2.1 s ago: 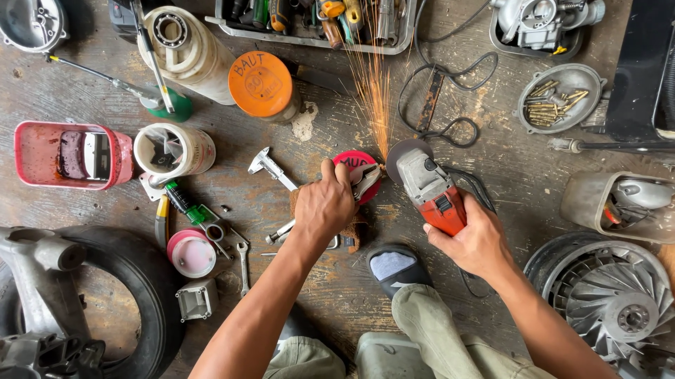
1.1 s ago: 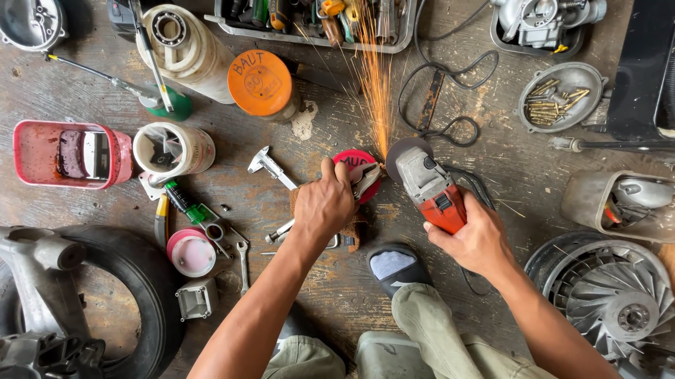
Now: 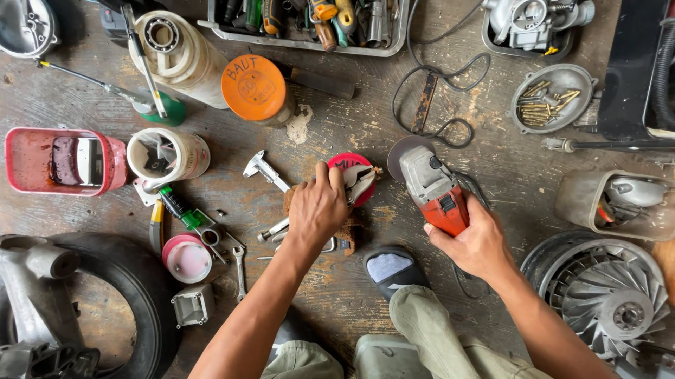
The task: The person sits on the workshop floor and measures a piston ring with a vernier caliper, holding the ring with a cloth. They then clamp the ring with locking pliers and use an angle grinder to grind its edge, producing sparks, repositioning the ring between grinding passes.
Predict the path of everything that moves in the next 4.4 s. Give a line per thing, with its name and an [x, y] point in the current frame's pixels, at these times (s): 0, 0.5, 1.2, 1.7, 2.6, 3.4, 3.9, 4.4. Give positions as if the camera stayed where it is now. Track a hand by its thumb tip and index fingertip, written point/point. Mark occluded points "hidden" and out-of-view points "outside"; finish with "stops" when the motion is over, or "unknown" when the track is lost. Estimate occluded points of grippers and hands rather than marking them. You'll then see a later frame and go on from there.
left hand: [329, 184]/[335, 181] [335, 184]/[338, 183] [334, 183]/[338, 183] [335, 183]/[339, 183] [345, 185]/[337, 184] [365, 199]/[337, 183] [363, 191]/[336, 182] [359, 206]/[336, 182]

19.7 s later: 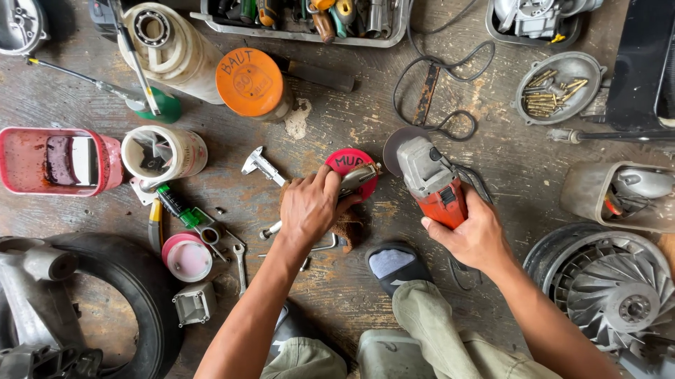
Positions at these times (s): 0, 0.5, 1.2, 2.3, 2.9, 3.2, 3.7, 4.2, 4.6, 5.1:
left hand: [358, 199]/[332, 186] [349, 189]/[331, 184] stops

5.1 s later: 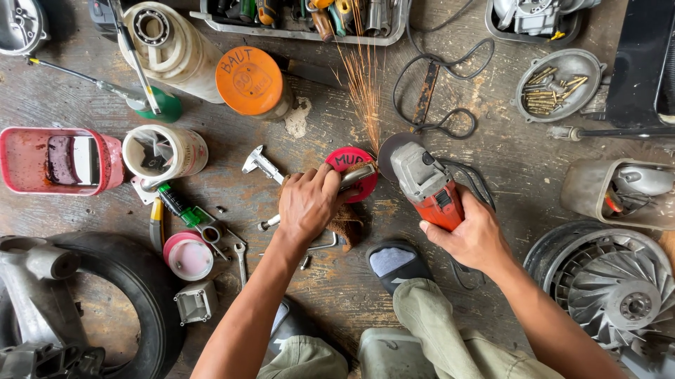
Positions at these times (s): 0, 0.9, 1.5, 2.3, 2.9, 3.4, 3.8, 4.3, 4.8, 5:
left hand: [346, 190]/[330, 183] [346, 187]/[332, 183] [345, 185]/[334, 186] [334, 182]/[333, 184] stops

